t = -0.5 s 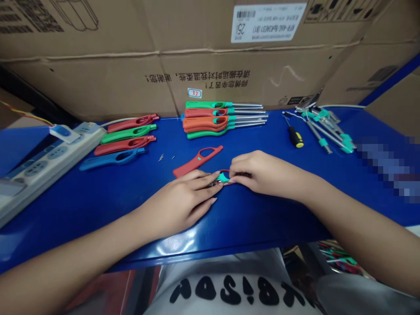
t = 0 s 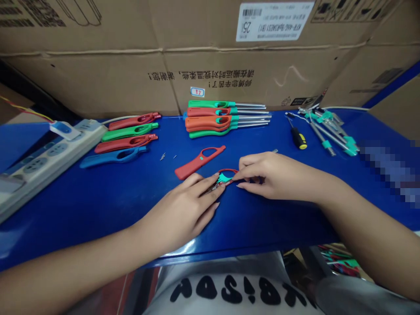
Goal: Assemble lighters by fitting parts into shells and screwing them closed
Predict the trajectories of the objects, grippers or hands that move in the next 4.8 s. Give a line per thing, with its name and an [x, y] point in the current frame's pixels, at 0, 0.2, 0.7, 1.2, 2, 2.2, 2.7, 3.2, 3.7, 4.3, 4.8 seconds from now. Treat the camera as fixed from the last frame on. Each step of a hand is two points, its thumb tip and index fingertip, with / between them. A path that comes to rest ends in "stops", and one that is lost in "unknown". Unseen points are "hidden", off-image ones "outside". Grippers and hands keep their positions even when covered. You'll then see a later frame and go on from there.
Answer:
red lighter shell half: [199, 162] [199, 162] [199, 162] [199, 162] [199, 162] [205, 157] [199, 159] [198, 155] [213, 166] [213, 175] [214, 178]
left hand: [218, 205]/[229, 188] [218, 206]/[228, 188] [219, 206]/[229, 188] [212, 203]/[229, 188] [206, 187]/[225, 185] [199, 173]/[209, 166] [192, 168]/[192, 161] [191, 162]/[185, 159] [203, 177]/[203, 165] [204, 186]/[208, 176] [203, 189]/[207, 181]
right hand: [242, 184]/[236, 188] [240, 187]/[233, 189] [237, 189]/[231, 189] [236, 191]/[231, 190] [244, 173]/[244, 171] [247, 185]/[249, 179] [248, 182]/[253, 180] [241, 180]/[241, 168] [242, 166]/[241, 162] [241, 176]/[244, 172] [240, 184]/[246, 181]

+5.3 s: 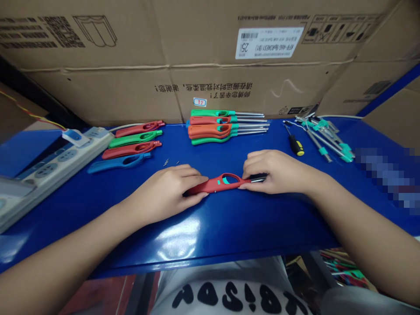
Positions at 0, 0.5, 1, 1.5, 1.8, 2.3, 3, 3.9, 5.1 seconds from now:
red utility lighter with metal nozzle: [222, 185] [222, 185] [222, 184] [222, 184] [221, 185] [222, 181] [222, 175] [220, 172] [216, 176]
red lighter shell half: [215, 184] [215, 184] [215, 183] [215, 183] [215, 184] [217, 179] [217, 173] hidden hidden
left hand: [206, 192]/[209, 187] [206, 193]/[208, 187] [207, 193]/[208, 187] [207, 193]/[208, 187] [206, 194]/[208, 188] [205, 188]/[211, 174] [208, 183]/[207, 178] [211, 177]/[206, 172] [210, 188]/[212, 174]
right hand: [242, 188]/[247, 186] [241, 187]/[246, 186] [242, 187]/[247, 186] [241, 188]/[246, 186] [242, 188]/[247, 186] [241, 184]/[246, 180] [237, 179]/[238, 172] [240, 166]/[247, 173] [232, 177]/[225, 168]

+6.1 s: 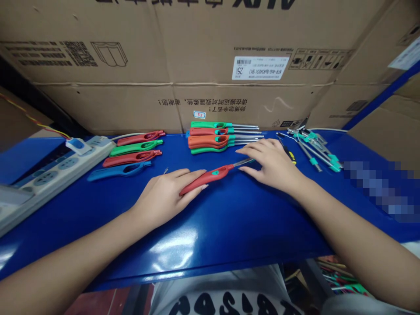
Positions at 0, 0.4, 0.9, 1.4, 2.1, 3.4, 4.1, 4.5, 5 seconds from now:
red utility lighter with metal nozzle: [214, 175] [213, 175] [215, 182] [215, 181] [213, 181] [226, 185] [225, 194] stops
black and yellow screwdriver: [288, 153] [288, 153] [288, 153] [288, 153] [288, 153] [286, 147] [204, 167] [209, 162] [208, 162]
left hand: [204, 188]/[208, 171] [199, 185]/[206, 167] [209, 191]/[208, 176] [206, 188]/[207, 179] [206, 186]/[205, 186] [204, 195]/[210, 183] [209, 206]/[218, 195] [212, 207]/[219, 190] [212, 203]/[220, 190]
right hand: [240, 168]/[236, 152] [246, 166]/[242, 164] [238, 181]/[236, 174] [239, 180]/[235, 176] [240, 178]/[239, 178] [284, 154]/[288, 146] [205, 166]/[203, 165] [211, 159]/[209, 159] [210, 162]/[208, 159]

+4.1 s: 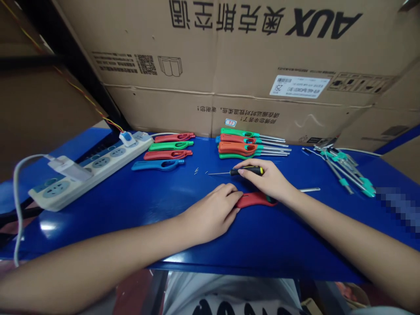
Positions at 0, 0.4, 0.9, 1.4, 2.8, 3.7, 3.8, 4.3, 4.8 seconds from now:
red utility lighter with metal nozzle: [255, 199] [257, 199] [258, 199] [265, 197] [265, 197] [265, 197] [265, 197] [261, 198] [258, 198]
black and yellow screwdriver: [243, 171] [248, 166] [251, 166] [287, 158] [290, 162] [297, 156] [305, 158] [307, 161] [304, 164]
small metal screw: hidden [213, 167] [210, 167] [238, 179] [240, 188] [246, 193] [247, 193] [256, 194] [256, 195]
left hand: [239, 208]/[246, 199] [242, 209]/[249, 195] [243, 206]/[250, 195] [240, 193]/[238, 179] [243, 193]/[243, 195] [245, 198]/[246, 203] [246, 200]/[246, 204] [249, 213]/[251, 190] [246, 209]/[250, 194]
right hand: [238, 170]/[234, 169] [245, 164]/[241, 164] [245, 166]/[241, 164] [283, 143]/[283, 153] [281, 147]/[282, 156] [270, 167]/[281, 128] [266, 173]/[284, 132] [265, 174]/[279, 137] [260, 180]/[270, 142]

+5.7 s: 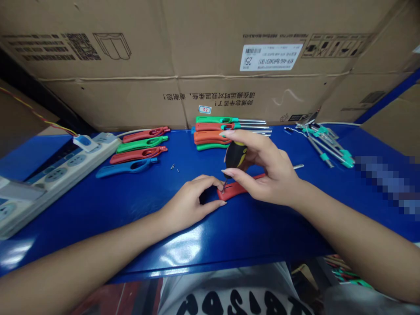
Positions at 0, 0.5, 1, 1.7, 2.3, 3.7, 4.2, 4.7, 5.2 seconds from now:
right hand: [227, 175]/[224, 136] [223, 174]/[220, 144] [222, 154]/[210, 128] [227, 160]/[217, 136] [228, 163]/[214, 140] [233, 158]/[217, 144] [235, 150]/[209, 133] [228, 166]/[218, 148] [227, 169]/[212, 148]

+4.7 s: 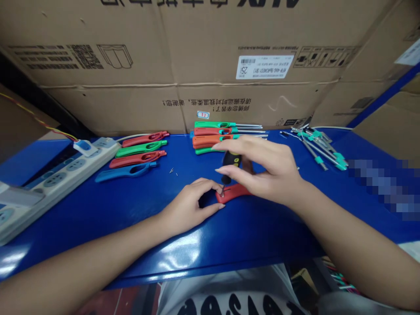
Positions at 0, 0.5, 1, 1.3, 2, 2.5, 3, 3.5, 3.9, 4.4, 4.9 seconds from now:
red utility lighter with metal nozzle: [238, 191] [236, 192] [239, 190] [237, 191] [238, 193] [239, 193] [236, 196] [240, 197] [238, 196] [227, 175] [220, 158]
black and yellow screwdriver: [229, 165] [228, 170] [225, 164] [233, 166] [224, 167] [225, 169] [225, 169] [248, 149] [299, 128] [286, 146] [284, 148]
left hand: [223, 204]/[223, 197] [224, 205]/[224, 196] [223, 204]/[223, 195] [224, 205]/[224, 195] [222, 204]/[224, 192] [223, 204]/[225, 192] [224, 204]/[225, 193] [214, 207]/[223, 188] [218, 209]/[224, 188] [207, 177]/[216, 174] [205, 162]/[209, 158]
right hand: [226, 170]/[216, 152] [224, 173]/[210, 152] [232, 160]/[209, 141] [220, 178]/[215, 157] [227, 165]/[208, 148] [229, 164]/[206, 149] [220, 171]/[209, 161] [254, 136]/[245, 125] [290, 125]/[289, 124] [286, 158]/[283, 149] [281, 154]/[280, 148]

